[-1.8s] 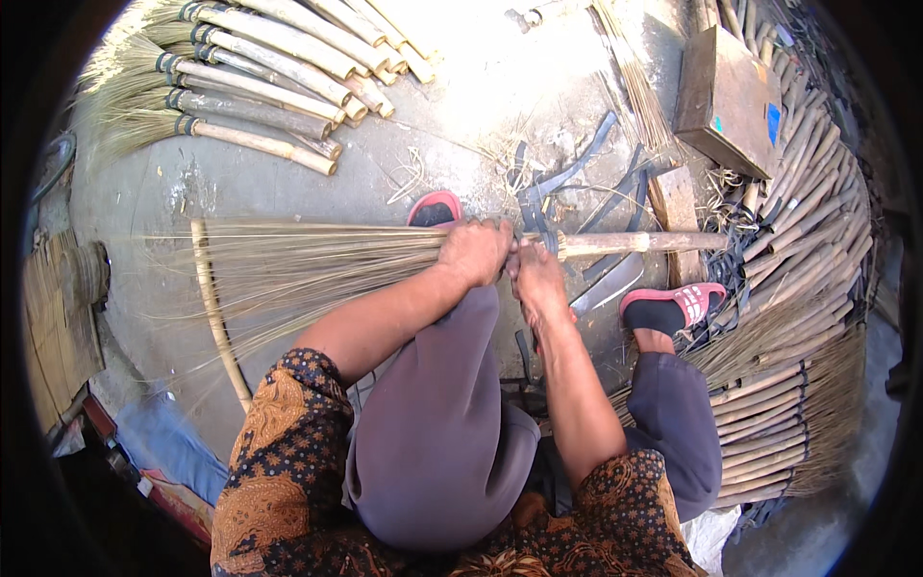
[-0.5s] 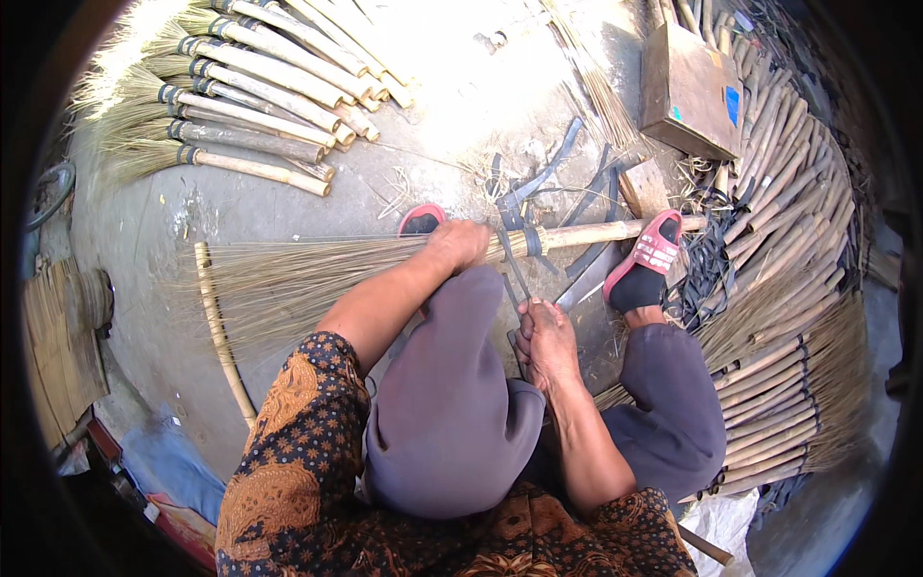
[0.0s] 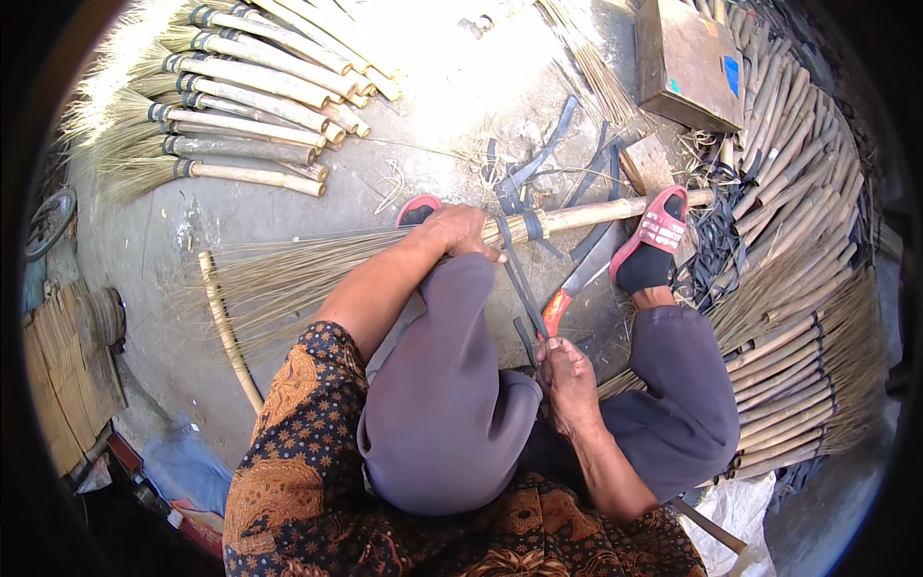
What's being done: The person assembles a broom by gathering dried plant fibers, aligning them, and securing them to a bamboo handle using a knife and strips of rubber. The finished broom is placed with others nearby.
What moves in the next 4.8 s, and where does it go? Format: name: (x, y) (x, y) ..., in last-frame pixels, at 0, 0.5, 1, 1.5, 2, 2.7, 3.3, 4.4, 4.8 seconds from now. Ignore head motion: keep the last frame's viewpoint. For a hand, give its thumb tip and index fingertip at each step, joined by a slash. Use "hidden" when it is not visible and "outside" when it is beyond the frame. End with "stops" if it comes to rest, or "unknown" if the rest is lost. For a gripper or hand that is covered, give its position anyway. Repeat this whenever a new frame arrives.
grass broom with bamboo handle: (482, 234) (482, 262) (476, 240) (487, 246) (489, 237) (486, 234) (486, 234) (394, 72) (389, 73)
black rubber strip: (522, 286) (506, 267) (506, 255) (510, 241) (512, 240) (509, 239) (507, 233) hidden hidden
left hand: (496, 259)/(485, 229) (512, 249)/(493, 256) (511, 255)/(487, 237) (515, 258)/(491, 227) (510, 246)/(486, 220) (511, 251)/(484, 231) (510, 249)/(486, 225) (288, 54)/(278, 35) (335, 50)/(316, 61)
right hand: (548, 339)/(537, 357) (497, 279)/(491, 288) (509, 271)/(510, 275) (523, 216)/(522, 212) (524, 251)/(532, 255) (504, 253)/(519, 255) (515, 257)/(525, 245) (300, 218)/(331, 184) (491, 272)/(494, 233)

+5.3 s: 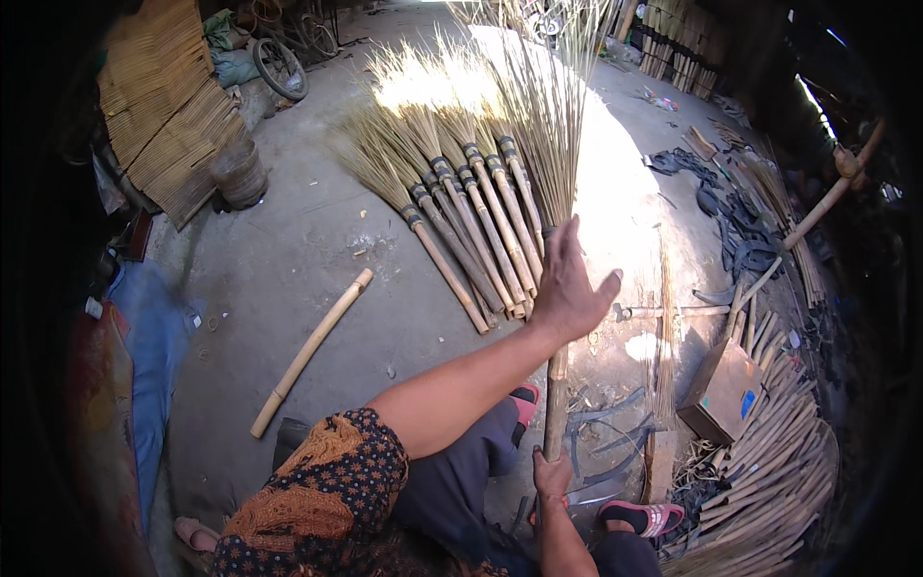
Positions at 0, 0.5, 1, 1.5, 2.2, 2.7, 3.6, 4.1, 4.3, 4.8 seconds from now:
grass broom with bamboo handle: (555, 238) (501, 152) stops
thin bundle of dried fibers: (663, 332) (663, 332) (663, 332) (663, 332) (663, 332) (663, 332) (668, 324) (658, 280) (550, 253) (525, 160)
left hand: (614, 278)/(569, 228) (650, 440)/(673, 389) (619, 467)/(633, 430) (609, 406)/(612, 379) (582, 356)/(575, 338) (540, 450)/(561, 409) (504, 385)/(509, 380) (557, 418)/(548, 377) (633, 344)/(618, 323) (667, 165)/(663, 247)
right hand: (536, 450)/(549, 454) (577, 292)/(591, 288) (616, 492)/(619, 491) outside outside (690, 488)/(713, 484) (643, 378)/(665, 377) (642, 379)/(646, 380) (611, 403)/(622, 399) (670, 425)/(720, 403)

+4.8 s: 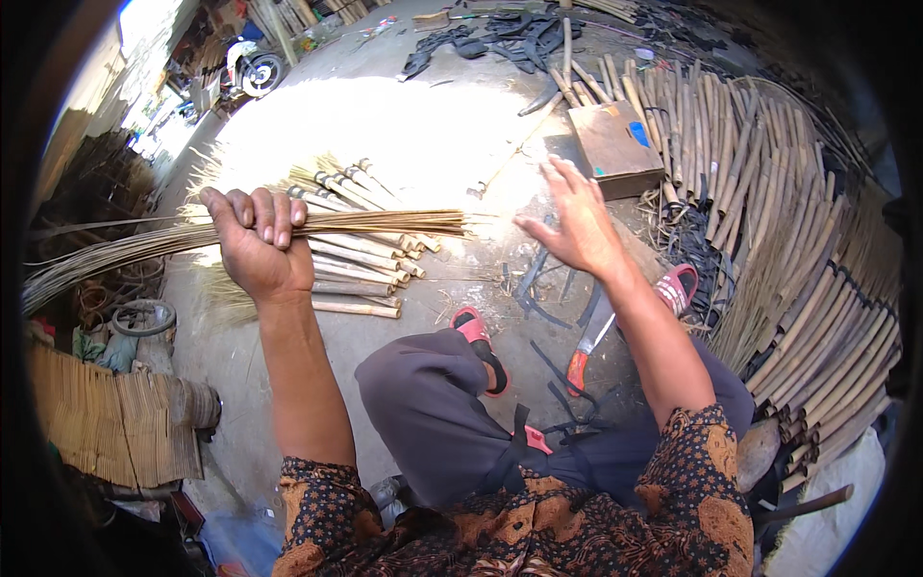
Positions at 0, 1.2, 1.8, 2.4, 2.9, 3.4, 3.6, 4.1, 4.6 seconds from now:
thick bundle of dried fibers: hidden (728, 343) (725, 337) (747, 330) (767, 319) (820, 307) (845, 293) (528, 133) (464, 235)
left hand: (201, 194)/(244, 217) (398, 264)/(395, 278) (404, 270)/(397, 284) (404, 271)/(399, 286) (405, 271)/(402, 286) (513, 250)/(516, 252) (596, 278)/(595, 274) (695, 233)/(672, 158) (551, 315)/(542, 313)
right hand: (524, 233)/(548, 170) (683, 411)/(694, 423) (685, 406)/(686, 409) (701, 403)/(703, 412) (715, 412)/(718, 416) (778, 399)/(790, 396) (807, 380)/(817, 382) (662, 276)/(681, 257) (507, 348)/(519, 321)

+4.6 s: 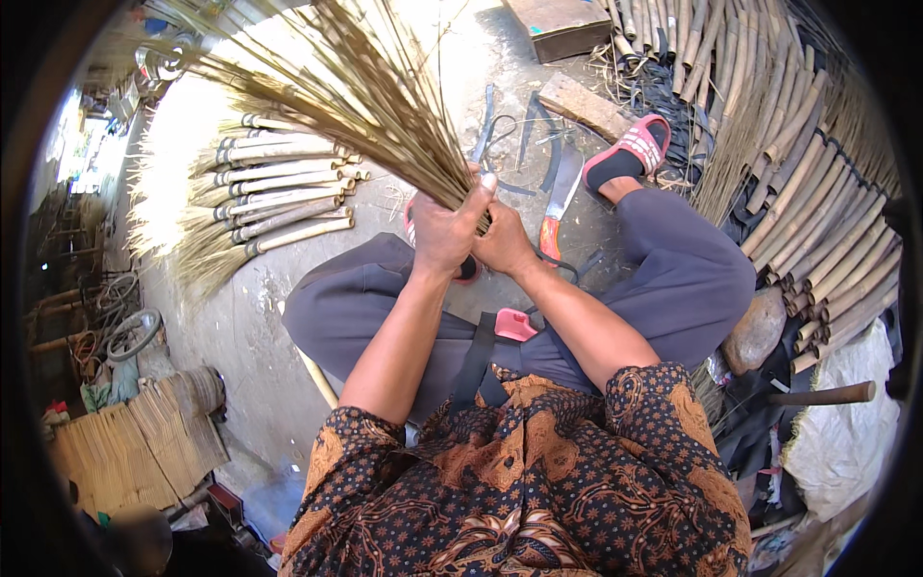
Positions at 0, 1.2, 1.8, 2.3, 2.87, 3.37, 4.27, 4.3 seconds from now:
thick bundle of dried fibers: (378, 115) (382, 82) (403, 92) (413, 58) (438, 50) (396, 139) (521, 51) (507, 56)
left hand: (488, 173)/(478, 173) (466, 135)/(459, 137) (466, 130)/(472, 132) (491, 133)/(493, 137) (510, 141)/(511, 155) (427, 133)/(435, 150) (536, 189)/(524, 164) (527, 191)/(517, 167)
right hand: (453, 224)/(461, 191) (475, 244)/(478, 226) (500, 182)/(502, 187) (525, 184)/(523, 194) (533, 184)/(538, 191) (782, 245)/(772, 252) (454, 100)/(454, 100) (447, 116)/(447, 113)

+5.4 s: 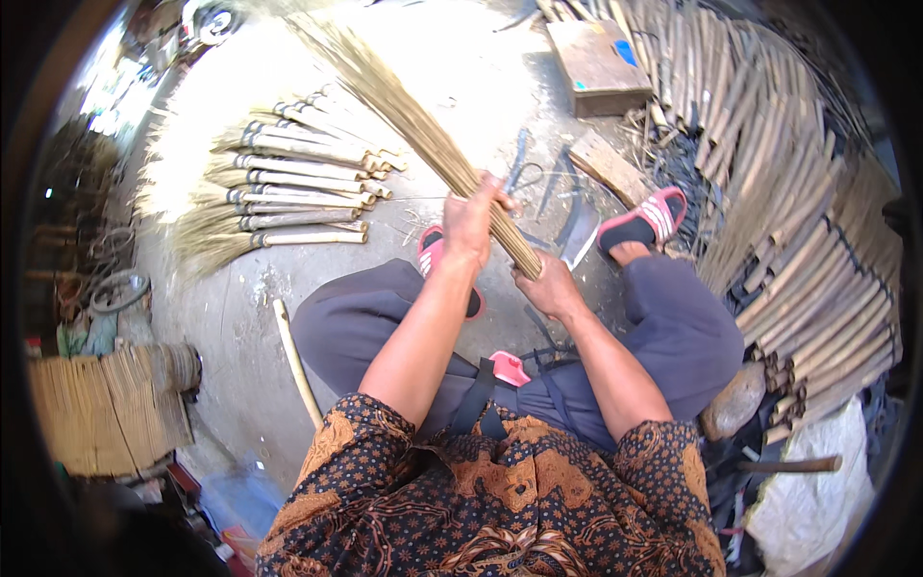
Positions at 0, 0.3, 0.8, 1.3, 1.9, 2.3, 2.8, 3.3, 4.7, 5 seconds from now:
thick bundle of dried fibers: (421, 133) (431, 90) (401, 79) (354, 123) (419, 109) (220, 119) (181, 152) hidden (202, 203) (190, 239)
bamboo handle with bound fiber tuft: hidden hidden hidden hidden hidden (887, 300) (887, 300) (894, 316) (744, 44) (416, 192)
left hand: (493, 176)/(500, 187) (532, 189)/(529, 210) (516, 168)/(520, 193) (415, 104)/(427, 142) (435, 83)/(438, 120) (270, 101)/(274, 132) (248, 139)/(258, 161) (254, 151)/(264, 169) (249, 185)/(266, 205) (228, 215)/(248, 227)
right hand: (510, 283)/(523, 265) (520, 265)/(530, 245) (514, 276)/(522, 265) (646, 193)/(601, 166) (684, 197)/(664, 177) (757, 336)/(750, 343) (776, 358)/(768, 367) (801, 384)/(787, 380) (627, 186)/(634, 192) (522, 291)/(530, 276)

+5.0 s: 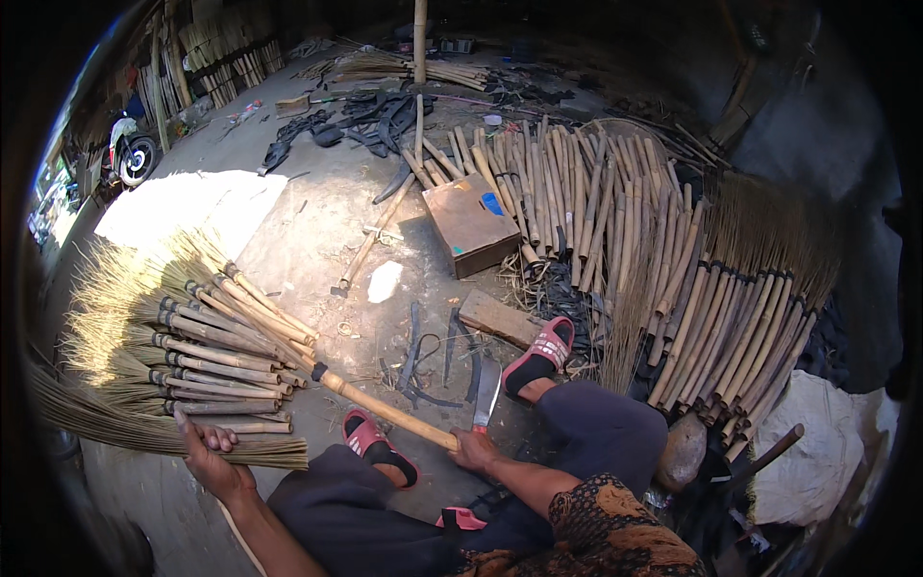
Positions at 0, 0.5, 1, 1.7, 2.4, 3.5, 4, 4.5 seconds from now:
thick bundle of dried fibers: (144, 434) (175, 425) (241, 330) (348, 295) (258, 400) (279, 383) stops
bamboo handle with bound fiber tuft: (332, 381) (336, 417) (336, 417) (363, 392) (352, 416) (398, 431) (410, 432) (407, 427)
left hand: (175, 415)/(197, 429) (200, 398)/(220, 405) (233, 422)/(248, 380) (334, 379)/(351, 384) (314, 387)/(308, 383) (321, 383)/(316, 379) (330, 385)/(325, 381) (327, 383)/(323, 381)
right hand: (450, 451)/(453, 436) (333, 438)/(321, 377) (337, 409)/(335, 395) (424, 393)/(429, 390) (354, 418)/(358, 391) (341, 429)/(326, 405) (348, 423)/(341, 403) (349, 418)/(344, 400)

